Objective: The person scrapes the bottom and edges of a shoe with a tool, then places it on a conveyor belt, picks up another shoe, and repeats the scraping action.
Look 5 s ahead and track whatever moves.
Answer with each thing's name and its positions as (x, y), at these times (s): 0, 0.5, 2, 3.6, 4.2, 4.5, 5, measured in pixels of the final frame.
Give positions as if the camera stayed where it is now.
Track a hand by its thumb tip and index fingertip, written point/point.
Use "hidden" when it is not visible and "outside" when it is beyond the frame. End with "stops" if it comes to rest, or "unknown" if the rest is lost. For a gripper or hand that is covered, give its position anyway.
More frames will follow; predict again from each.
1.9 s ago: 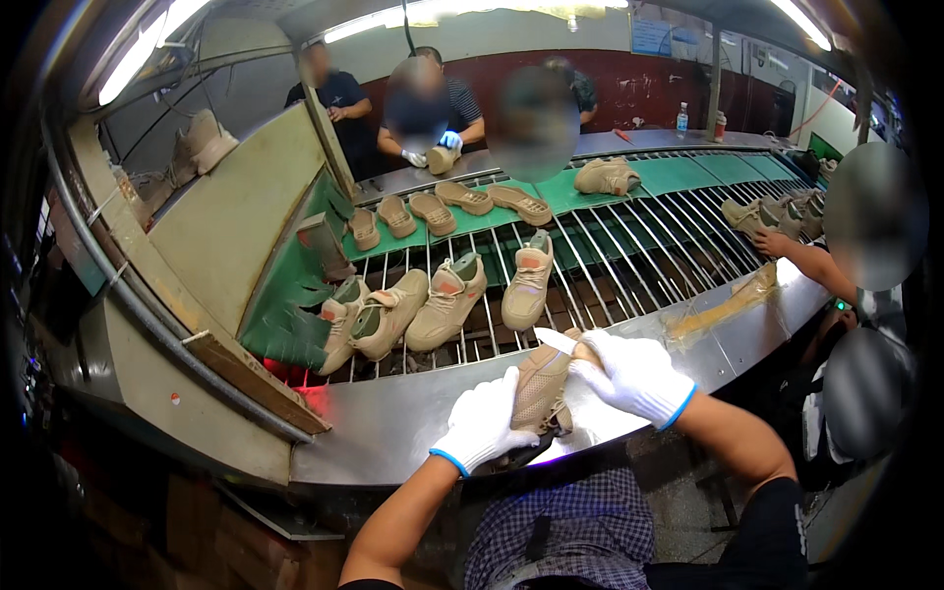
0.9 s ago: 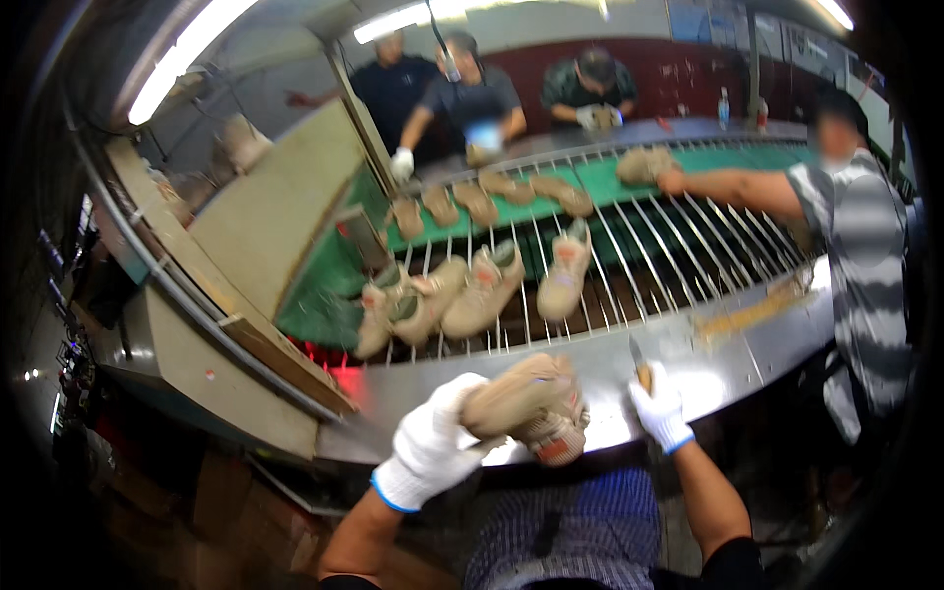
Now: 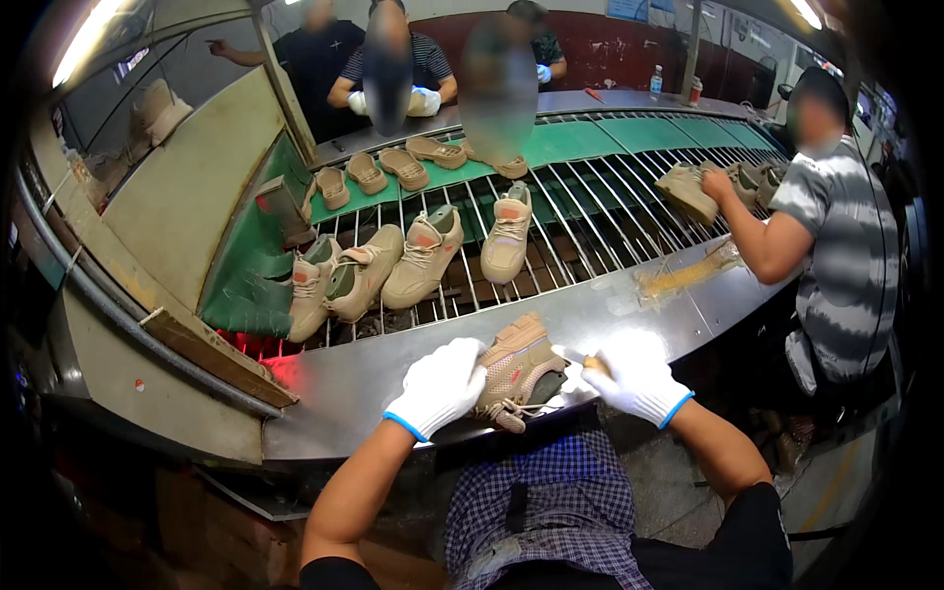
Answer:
beige lace-up sneaker: (515, 372) (492, 377) (486, 389) (638, 194) stops
wooden-handled knife: (586, 361) hidden (624, 317) stops
left hand: (489, 373)/(479, 342) (521, 377)/(504, 319) (518, 434)/(517, 397) (383, 398)/(389, 397) (395, 393)/(387, 392) (390, 396)/(380, 392) (361, 356)/(349, 342)
right hand: (585, 374)/(599, 364) (543, 376)/(548, 374) (534, 373)/(549, 362) (530, 331)/(533, 320) (461, 336)/(461, 332) (437, 321)/(437, 318) (408, 321)/(408, 324)

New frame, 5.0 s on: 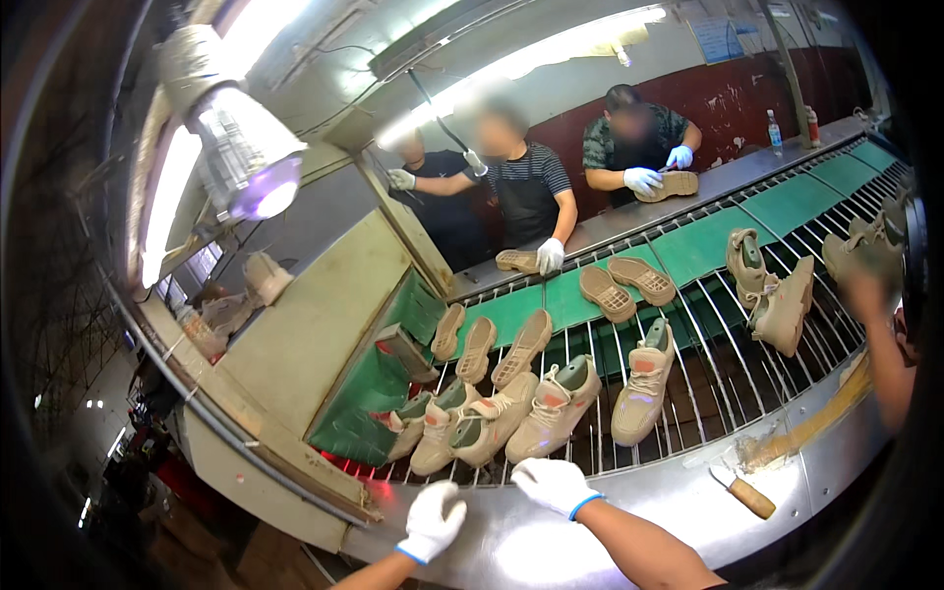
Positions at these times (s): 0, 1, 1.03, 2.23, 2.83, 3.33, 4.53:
tan rubber sole: (476, 350) (483, 346) (486, 344) (515, 316) (461, 493) (390, 514) (383, 509)
tan rubber sole: (522, 348) (522, 348) (522, 348) (535, 328) (502, 492) (504, 486) (473, 512)
left hand: (465, 502)/(456, 488) (495, 368)/(466, 354) (498, 365)/(467, 350) (514, 336)/(503, 331) (473, 519)/(474, 504) (369, 532)/(350, 518) (454, 552)/(453, 537)
right hand: (517, 478)/(522, 476) (505, 486)/(510, 486) (506, 486)/(511, 485) (495, 489)/(497, 481) (487, 479)/(483, 468) (501, 473)/(524, 440) (482, 481)/(497, 452)

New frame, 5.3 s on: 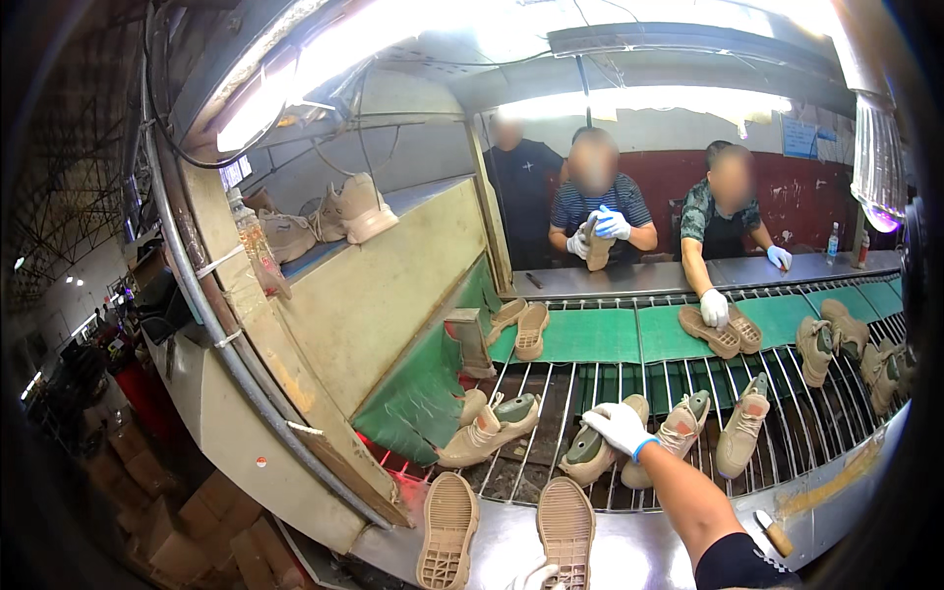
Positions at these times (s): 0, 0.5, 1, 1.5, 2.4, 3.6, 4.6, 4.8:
beige lace-up sneaker: (603, 441) (612, 427) (696, 545) outside outside outside outside outside
tan rubber sole: (565, 534) (565, 534) (571, 558) (557, 549) outside outside outside outside
left hand: (563, 582)/(552, 563) (567, 584)/(556, 564) outside/(555, 576) (571, 498)/(548, 488) outside outside/(627, 583) outside outside
right hand: (585, 418)/(590, 419) (659, 365)/(644, 389) (745, 516)/(714, 541) outside outside outside outside outside

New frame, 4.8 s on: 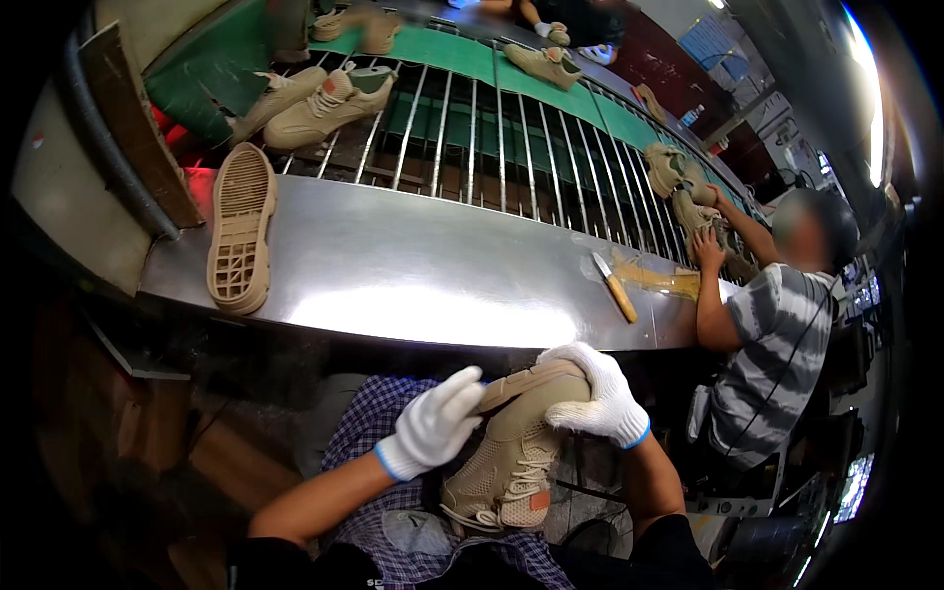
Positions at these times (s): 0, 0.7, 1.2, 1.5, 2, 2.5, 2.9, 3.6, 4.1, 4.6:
beige lace-up sneaker: (513, 447) (523, 442) (518, 436) (498, 390) (508, 382) (556, 424) (570, 430) (578, 432) (577, 413) (564, 420)
tan rubber sole: (506, 388) (520, 388) (521, 387) (482, 343) (537, 361) (559, 360) (578, 360) (587, 388) (589, 382) (581, 392)
left hand: (472, 417)/(475, 380) (502, 434)/(531, 360) (491, 416)/(527, 347) (491, 427)/(448, 314) (510, 313)/(512, 312) (555, 336)/(556, 343) (577, 322)/(563, 337) (591, 356)/(576, 357) (558, 316)/(557, 328) (555, 316)/(552, 332)
right hand: (540, 424)/(544, 356) (563, 416)/(550, 359) (565, 399)/(555, 349) (533, 308)/(504, 278) (525, 405)/(556, 349) (561, 380)/(569, 345) (584, 374)/(585, 357) (580, 401)/(587, 367) (594, 416)/(602, 369) (576, 394)/(556, 363)

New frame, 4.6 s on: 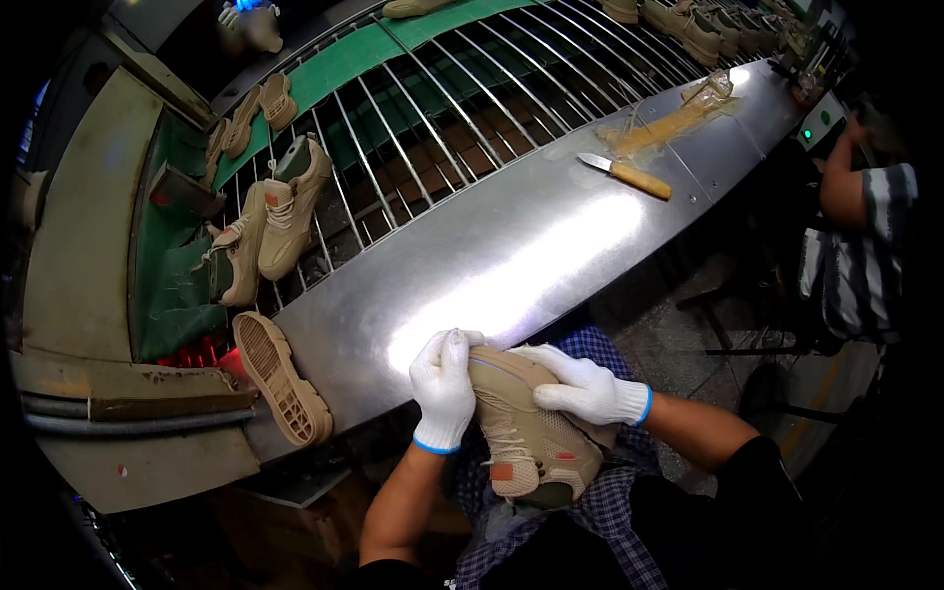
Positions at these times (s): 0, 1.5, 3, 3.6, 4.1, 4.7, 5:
beige lace-up sneaker: (531, 428) (510, 432) (546, 393) (546, 392) (574, 429) (556, 355) (521, 355)
tan rubber sole: (546, 383) (499, 367) (571, 426) (563, 417) (612, 440) (588, 319) (577, 315)
left hand: (457, 331)/(477, 338) (418, 368)/(442, 334) (572, 447)/(535, 420) (565, 446)/(517, 398) (535, 473)/(536, 368) (575, 420)/(513, 329) (550, 393)/(489, 293)
right hand: (533, 395)/(516, 353) (520, 474)/(506, 351) (577, 457)/(574, 389) (570, 446)/(561, 369) (543, 428)/(522, 406) (638, 340)/(582, 288) (545, 313)/(527, 296)

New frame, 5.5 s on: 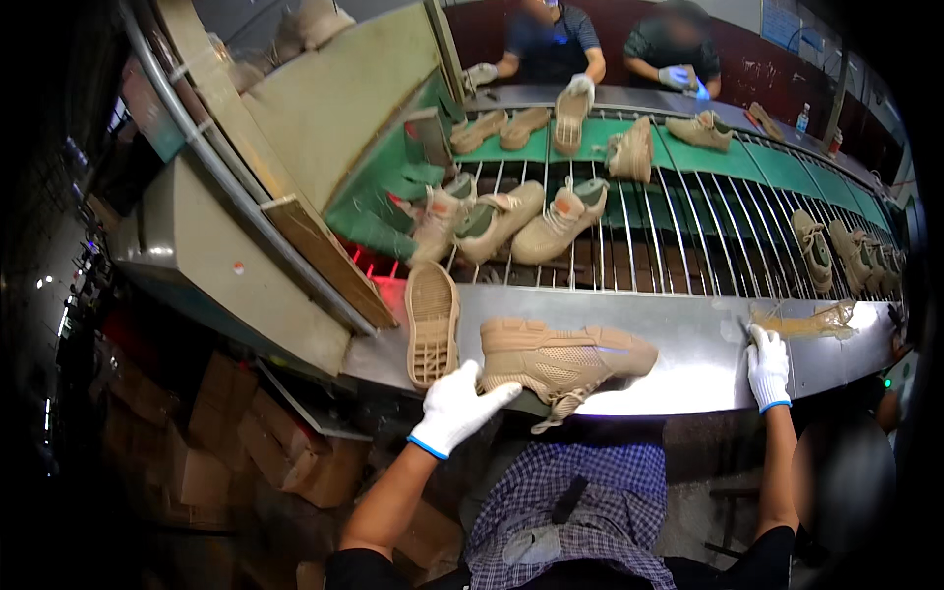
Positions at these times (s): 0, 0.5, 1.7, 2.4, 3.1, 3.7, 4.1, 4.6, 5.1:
wooden-handled knife: (752, 333) (632, 370) (636, 352) (701, 346) (670, 345) (663, 359) (654, 362) (646, 324) (697, 329)
beige lace-up sneaker: (563, 366) (610, 357) (601, 360) (598, 360) (594, 363) (612, 359) (615, 361) (599, 374) (589, 359)
tan rubber sole: (561, 335) (627, 319) (631, 321) (629, 324) (596, 335) (628, 326) (634, 325) (584, 345) (592, 333)
left hand: (517, 389)/(477, 375) (582, 411)/(578, 329) (604, 377)/(595, 310) (608, 368)/(610, 286) (543, 391)/(534, 330) (589, 351)/(597, 329) (619, 366)/(617, 312) (618, 376)/(625, 332) (535, 335)/(529, 316)
right hand: (752, 352)/(755, 328) (640, 394)/(645, 371) (639, 379)/(646, 362) (671, 358)/(681, 349) (657, 355)/(665, 344) (652, 379)/(667, 372) (648, 377)/(648, 379) (634, 353)/(655, 327) (683, 340)/(698, 316)

